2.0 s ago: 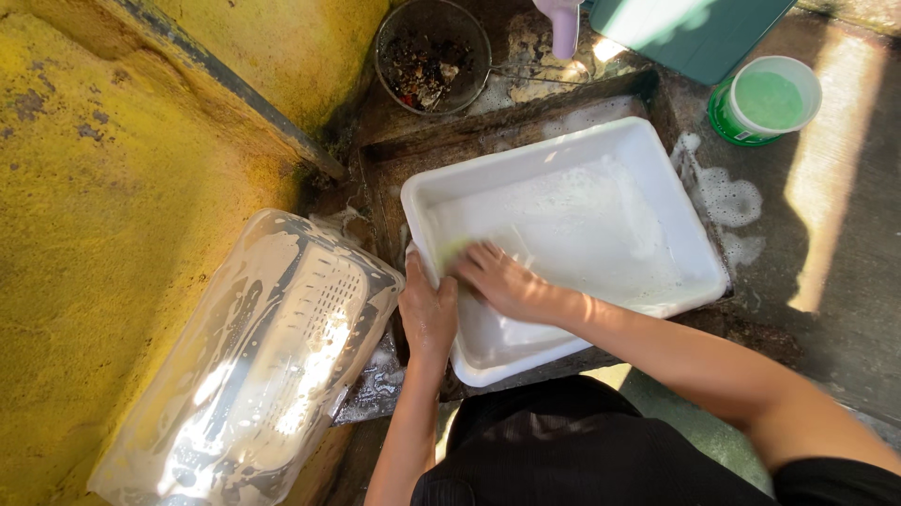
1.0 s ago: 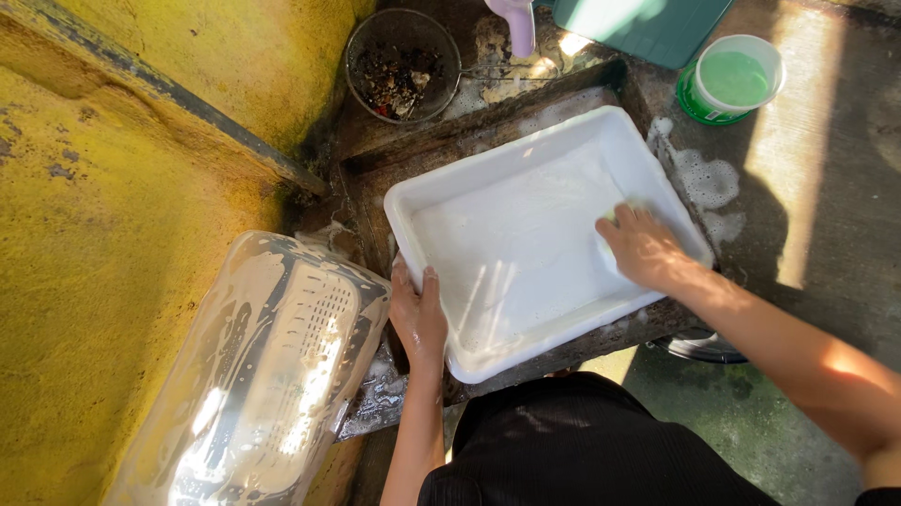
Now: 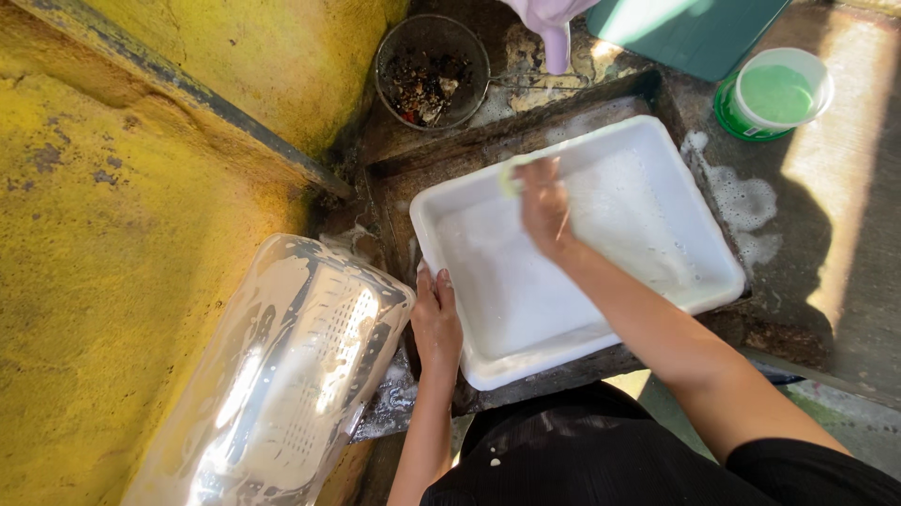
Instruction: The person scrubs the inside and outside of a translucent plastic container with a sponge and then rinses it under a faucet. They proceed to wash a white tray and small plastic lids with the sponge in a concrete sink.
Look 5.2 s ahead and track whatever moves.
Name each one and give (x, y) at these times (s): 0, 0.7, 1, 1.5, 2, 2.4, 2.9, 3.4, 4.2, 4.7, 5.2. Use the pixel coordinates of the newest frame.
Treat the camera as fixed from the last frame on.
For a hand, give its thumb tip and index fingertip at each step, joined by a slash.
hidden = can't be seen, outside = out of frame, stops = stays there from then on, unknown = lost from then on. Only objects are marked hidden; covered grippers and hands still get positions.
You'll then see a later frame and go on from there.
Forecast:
white rectangular plastic tray: (574, 253) (559, 250) (565, 255) (600, 250) (608, 183) (550, 193) (518, 195) (503, 207) (537, 198) (541, 192) (541, 168)
round yellow-green sponge: (517, 176) (675, 213) (602, 299) (564, 305) (526, 286) (677, 68) (606, 82) (545, 98) (410, 190) (484, 310) (559, 317)
left hand: (444, 275)/(424, 266) (448, 273)/(421, 254) (453, 275)/(420, 246) (491, 290)/(485, 248) (449, 256)/(459, 260) (402, 281)/(427, 287) (392, 293)/(423, 300) (378, 301)/(418, 302) (377, 265)/(409, 228) (391, 220)/(423, 204) (385, 192)/(409, 194)
right hand: (531, 181)/(518, 171) (661, 242)/(652, 227) (590, 324)/(590, 306) (584, 345)/(528, 308) (537, 318)/(526, 309) (663, 109)/(665, 76) (591, 106)/(592, 73) (543, 125)/(535, 97) (427, 234)/(404, 185) (510, 380)/(500, 353) (563, 326)/(567, 308)

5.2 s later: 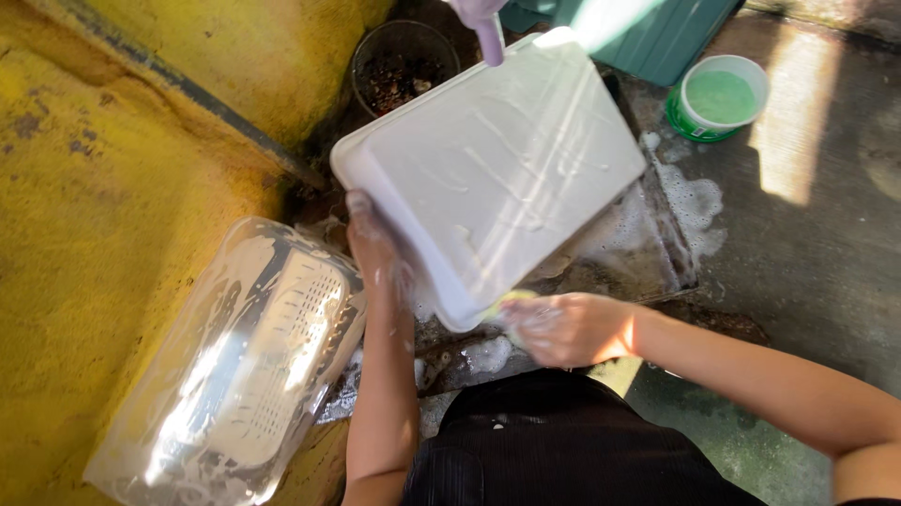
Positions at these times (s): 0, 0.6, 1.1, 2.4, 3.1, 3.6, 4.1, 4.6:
white rectangular plastic tray: (493, 171) (474, 203) (464, 192) (496, 210) (489, 215) (478, 207) (524, 202) (481, 193)
round yellow-green sponge: (512, 309) (687, 99) (531, 209) (409, 239) (614, 53) (606, 91) (735, 121) (646, 128)
left hand: (346, 193)/(374, 198) (332, 247)/(343, 255) (348, 275)/(355, 280) (372, 283)/(393, 269) (323, 329)/(348, 306) (326, 294)/(341, 286) (364, 259)/(400, 264) (348, 272)/(379, 268)
right hand: (517, 318)/(519, 301) (698, 102)/(696, 96) (533, 239)/(516, 217) (437, 268)/(398, 241) (627, 56)/(612, 52) (621, 127)/(611, 114) (729, 159)/(728, 135) (656, 146)/(645, 149)

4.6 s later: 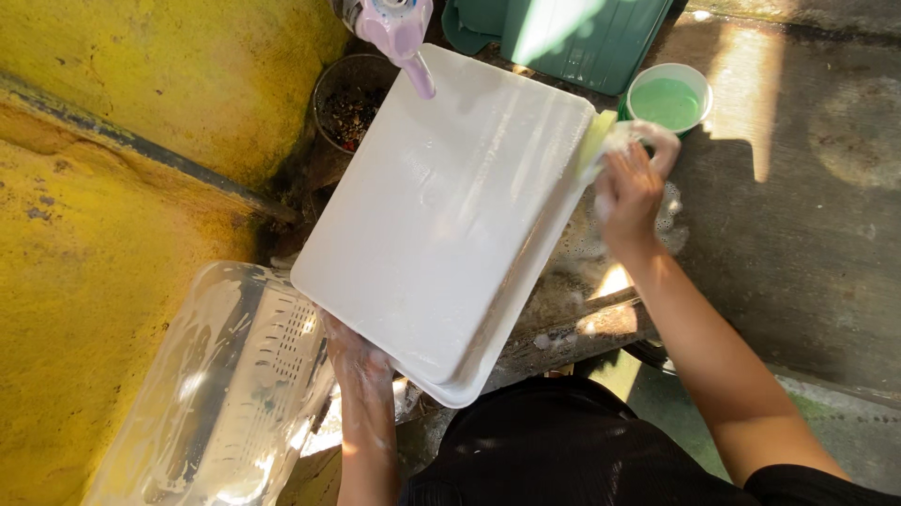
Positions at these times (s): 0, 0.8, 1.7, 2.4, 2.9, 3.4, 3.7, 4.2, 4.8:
white rectangular plastic tray: (443, 218) (465, 240) (478, 244) (508, 254) (494, 256) stops
round yellow-green sponge: (597, 143) (610, 131) (566, 247) (603, 52) (435, 88) (459, 73) (458, 177) (470, 191) (485, 166)
lilac plastic faucet knob: (394, 13) (394, 13) (394, 13) (404, 42) (410, 60) (422, 30) (429, 13) stops
left hand: (318, 306)/(353, 297) (314, 325)/(360, 332) (460, 376)/(437, 356) (431, 368)/(446, 370) (376, 374)/(331, 358) (410, 295)/(393, 265) (452, 192)/(436, 172) (460, 178)/(461, 179) (485, 163)/(477, 141)
right hand: (608, 161)/(598, 163) (611, 132)/(597, 115) (568, 249)/(551, 250) (562, 72)/(596, 25) (407, 86)/(412, 67) (447, 80)/(444, 27) (450, 165)/(449, 142) (401, 114)/(416, 143) (456, 153)/(458, 140)

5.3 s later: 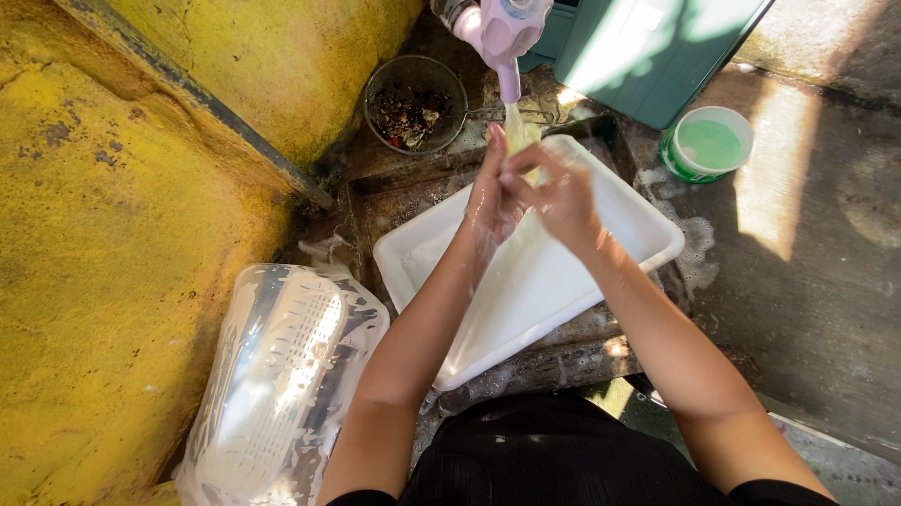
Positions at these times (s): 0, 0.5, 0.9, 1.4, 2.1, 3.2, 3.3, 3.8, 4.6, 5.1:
round yellow-green sponge: (522, 146) (523, 162) (547, 112) (522, 94) (488, 168) (493, 208) (509, 197) (529, 167) (519, 167) (517, 185)
green and white dish soap tub: (705, 143) (705, 143) (705, 143) (705, 143) (718, 131) (500, 155) (519, 133) (818, 53) (815, 173) (825, 173)
left hand: (490, 130)/(524, 127) (513, 125)/(545, 109) (532, 75)/(548, 116) (499, 74)/(508, 73) (472, 143)/(491, 138) (465, 171)/(499, 175) (483, 161)/(523, 163) (531, 139)/(548, 145) (487, 121)/(522, 111) (507, 144)/(522, 157)
right hand: (515, 172)/(515, 166) (586, 212)/(579, 198) (576, 208)/(565, 196) (495, 140)/(478, 132) (633, 130)/(642, 115) (538, 138)/(533, 115) (552, 127)/(543, 98) (843, 73)/(831, 33) (863, 183)/(863, 181) (658, 165)/(718, 112)

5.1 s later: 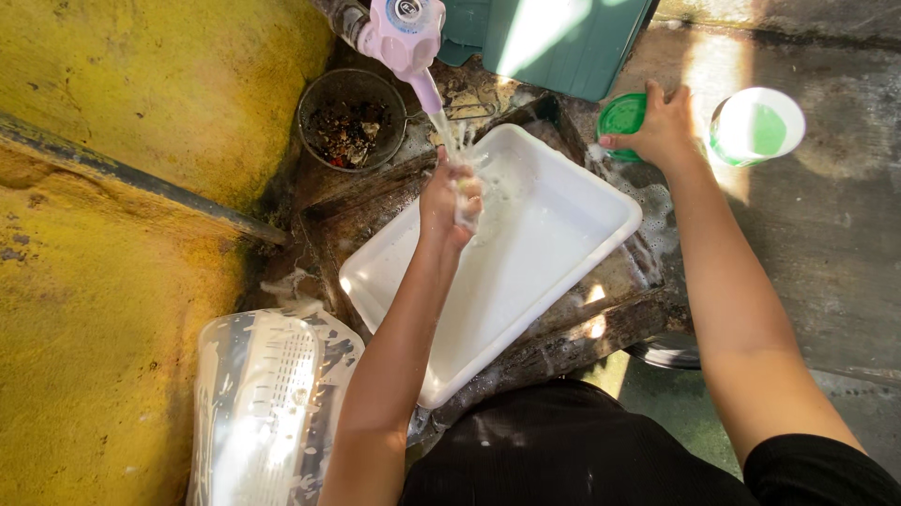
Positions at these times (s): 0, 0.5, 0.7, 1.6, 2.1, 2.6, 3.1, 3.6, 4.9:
round yellow-green sponge: (463, 190) (435, 219) (424, 230) (433, 227) (477, 182) (473, 161) (456, 160) (462, 151) (466, 138)
round green plastic lid: (628, 125) (461, 202) (462, 190) (455, 182) (573, 124) (588, 174) (570, 192) (595, 197) (711, 232)
left hand: (445, 151)/(463, 161) (426, 185)/(442, 190) (407, 186)/(427, 199) (430, 188)/(441, 210) (454, 166)/(469, 143) (444, 131)/(485, 123) (432, 134)/(452, 154) (464, 141)/(459, 101) (458, 123)/(471, 147)
right hand: (603, 142)/(651, 80) (477, 175)/(465, 173) (479, 161)/(471, 161) (463, 149)/(463, 144) (587, 117)/(595, 102) (599, 164)/(605, 149) (585, 179)/(590, 161) (612, 184)/(618, 169) (730, 222)/(749, 208)

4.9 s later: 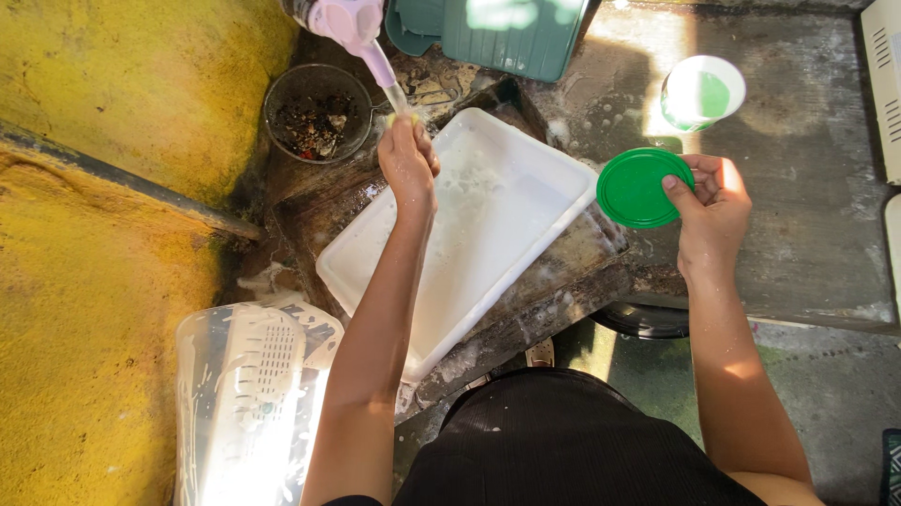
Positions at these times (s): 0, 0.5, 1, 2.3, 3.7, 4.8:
white rectangular plastic tray: (455, 239) (455, 239) (455, 239) (455, 239) (465, 221) (363, 198)
round yellow-green sponge: (410, 126) (415, 126) (396, 110) (717, 84) hidden hidden
round green plastic lid: (645, 187) (682, 187) (680, 185) (776, 167) (764, 57) (764, 57)
left hand: (399, 112)/(415, 135) (404, 114)/(401, 79) (397, 102)/(416, 104) (701, 67)/(716, 45) (403, 214)/(390, 209) (249, 248)/(205, 228)
right hand: (667, 177)/(682, 162) (710, 177)/(724, 160) (708, 174)/(724, 157) (837, 150)/(865, 129) (561, 138)/(574, 125) (514, 187)/(537, 159)

